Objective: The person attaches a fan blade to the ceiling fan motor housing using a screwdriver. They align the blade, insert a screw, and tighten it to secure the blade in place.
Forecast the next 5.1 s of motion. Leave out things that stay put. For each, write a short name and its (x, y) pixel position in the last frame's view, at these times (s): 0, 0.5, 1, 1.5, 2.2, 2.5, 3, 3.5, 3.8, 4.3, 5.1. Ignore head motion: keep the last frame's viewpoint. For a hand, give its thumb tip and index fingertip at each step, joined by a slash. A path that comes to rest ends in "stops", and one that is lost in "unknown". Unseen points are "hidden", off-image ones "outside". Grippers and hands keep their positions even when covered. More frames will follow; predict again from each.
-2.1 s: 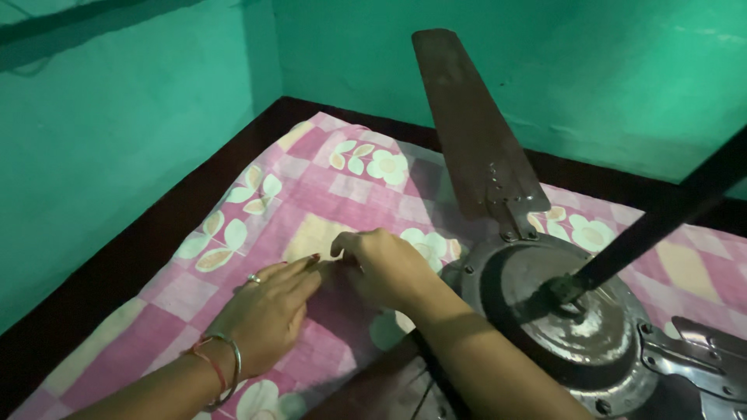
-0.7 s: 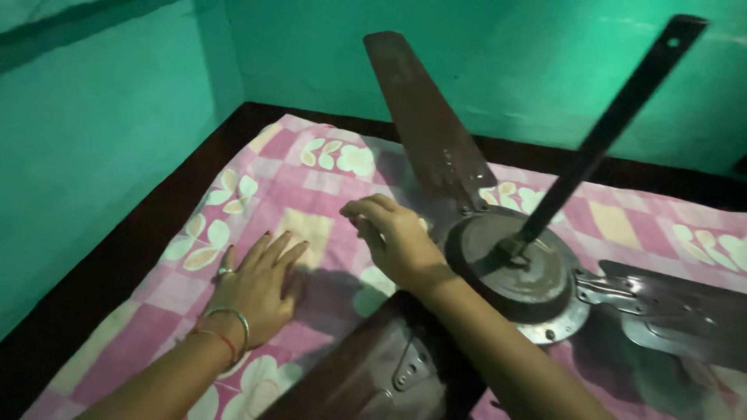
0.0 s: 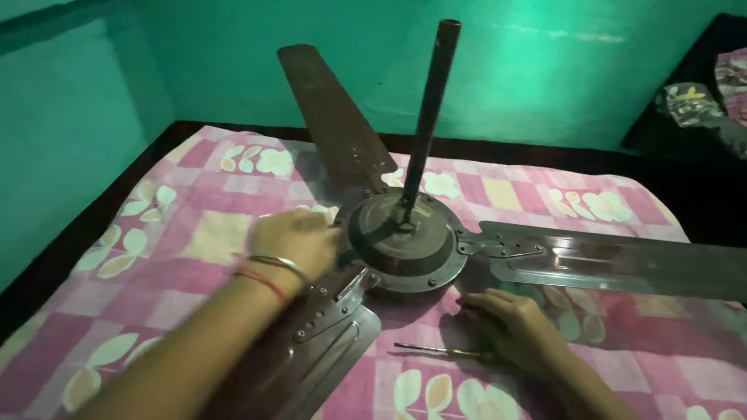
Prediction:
yellow-handled screwdriver: (449, 351) (449, 351) (415, 333) (504, 312) (486, 276) (468, 250) (483, 141) (496, 160) (494, 153) stops
small screw: hidden hidden hidden hidden hidden hidden (481, 304) (491, 267) hidden hidden hidden
left hand: (325, 241)/(319, 243) (475, 317)/(464, 310) (515, 368)/(501, 342) (478, 347)/(481, 323) (480, 319)/(470, 269) (479, 249)/(484, 172) (492, 149)/(490, 69) (494, 183)/(507, 102) (494, 174)/(501, 96) (491, 174)/(495, 98) (494, 165)/(498, 90)
right hand: (472, 317)/(462, 297) (499, 323)/(486, 308) (500, 348)/(501, 305) (529, 308)/(523, 300) (513, 317)/(508, 291) (498, 324)/(497, 297) (491, 327)/(484, 303) (501, 287)/(504, 263) (486, 257)/(475, 242) (476, 253)/(472, 239) (467, 251)/(472, 244)

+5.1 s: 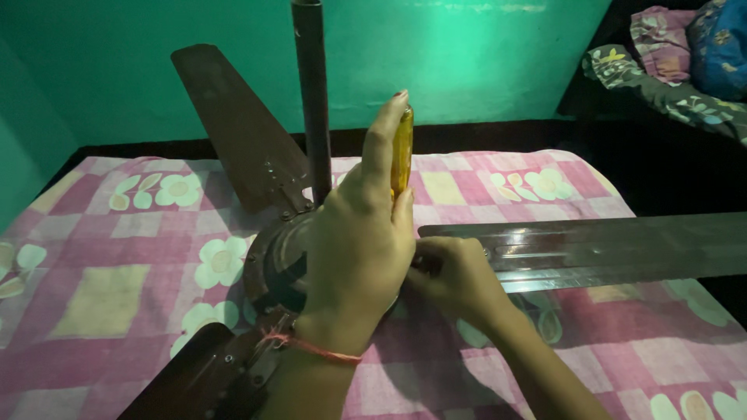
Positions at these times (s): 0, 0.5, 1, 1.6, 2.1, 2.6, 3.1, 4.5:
yellow-handled screwdriver: (402, 169) (389, 162) (400, 165) (409, 165) (428, 178) (445, 160) (446, 154) (438, 146)
left hand: (410, 180)/(394, 91) (406, 178)/(381, 90) (409, 179)/(388, 89) (413, 182)/(399, 88) (446, 187)/(421, 107) (449, 180)/(457, 91) (453, 177)/(458, 87) (438, 177)/(445, 88)

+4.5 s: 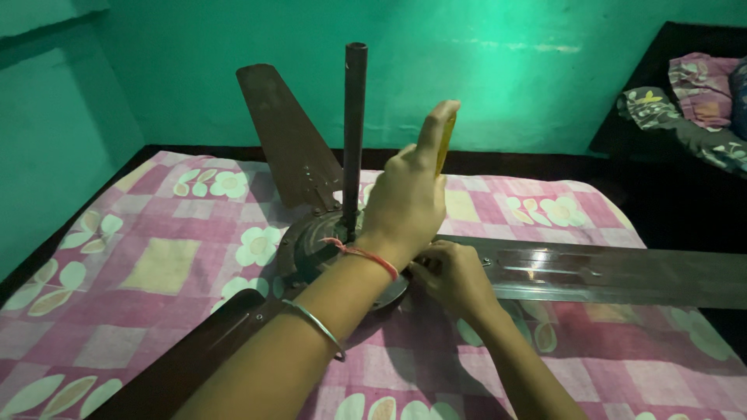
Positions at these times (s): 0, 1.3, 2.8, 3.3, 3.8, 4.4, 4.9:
left hand: (442, 178)/(450, 104) (453, 170)/(460, 97) (451, 172)/(455, 96) (452, 170)/(446, 107) (454, 164)/(458, 96) (453, 169)/(451, 109) (460, 163)/(463, 100)

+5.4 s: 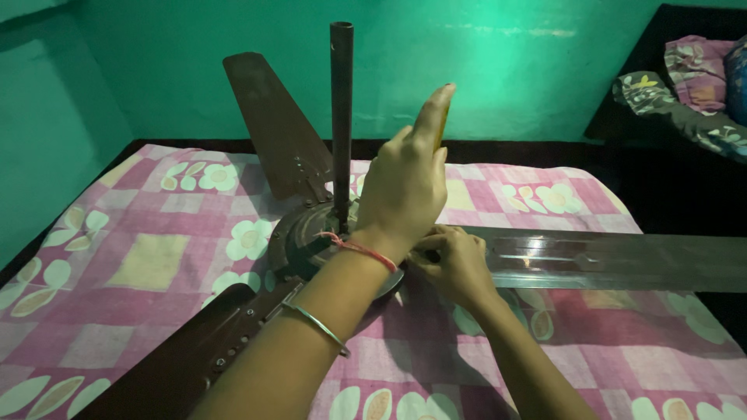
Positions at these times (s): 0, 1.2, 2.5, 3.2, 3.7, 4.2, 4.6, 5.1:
left hand: (444, 149)/(449, 83) (445, 144)/(449, 80) (453, 154)/(459, 92) (465, 150)/(462, 98) (454, 148)/(457, 92) (452, 151)/(458, 87) (445, 145)/(439, 79) (451, 147)/(454, 75)

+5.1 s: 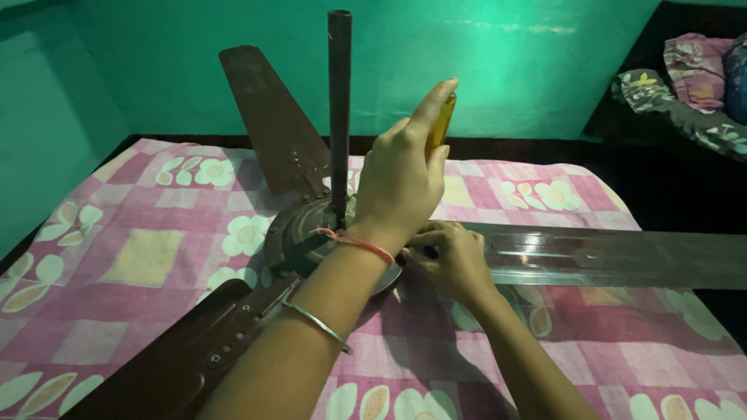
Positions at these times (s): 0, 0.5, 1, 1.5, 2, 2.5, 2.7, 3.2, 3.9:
left hand: (450, 144)/(454, 71) (442, 139)/(443, 85) (448, 145)/(443, 94) (448, 136)/(444, 76) (451, 145)/(460, 81) (441, 136)/(439, 76) (446, 141)/(444, 86) (448, 146)/(453, 81) (455, 133)/(455, 78)
right hand: (407, 254)/(409, 244) (405, 253)/(408, 243) (406, 253)/(408, 242) (405, 253)/(407, 243) (409, 253)/(410, 247) (406, 254)/(406, 242) (406, 254)/(407, 244) (434, 307)/(432, 223) (436, 302)/(427, 222)

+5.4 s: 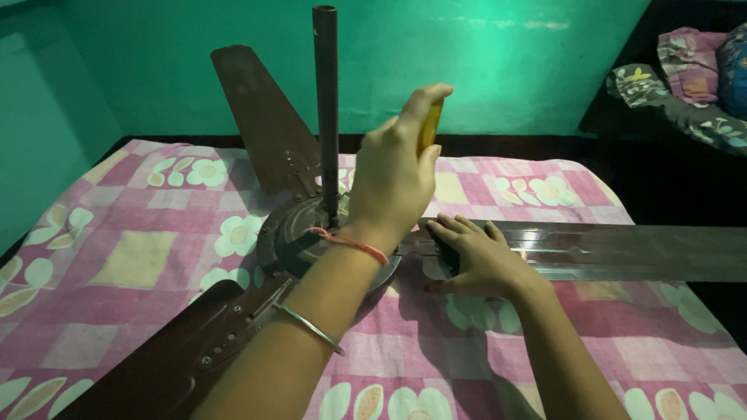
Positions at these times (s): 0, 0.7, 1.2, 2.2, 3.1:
brown three-blade ceiling fan: (313, 231) (313, 231) (313, 231) (314, 236) (331, 253)
yellow-handled screwdriver: (428, 131) (432, 132) (429, 131) (426, 166) (349, 375)
left hand: (445, 140)/(450, 81) (446, 155)/(436, 88) (446, 144)/(430, 96) (439, 182)/(443, 108) (232, 301)/(197, 253)
right hand: (432, 298)/(423, 217) (430, 297)/(426, 215) (431, 296)/(426, 216) (432, 294)/(434, 226) (462, 334)/(447, 272)

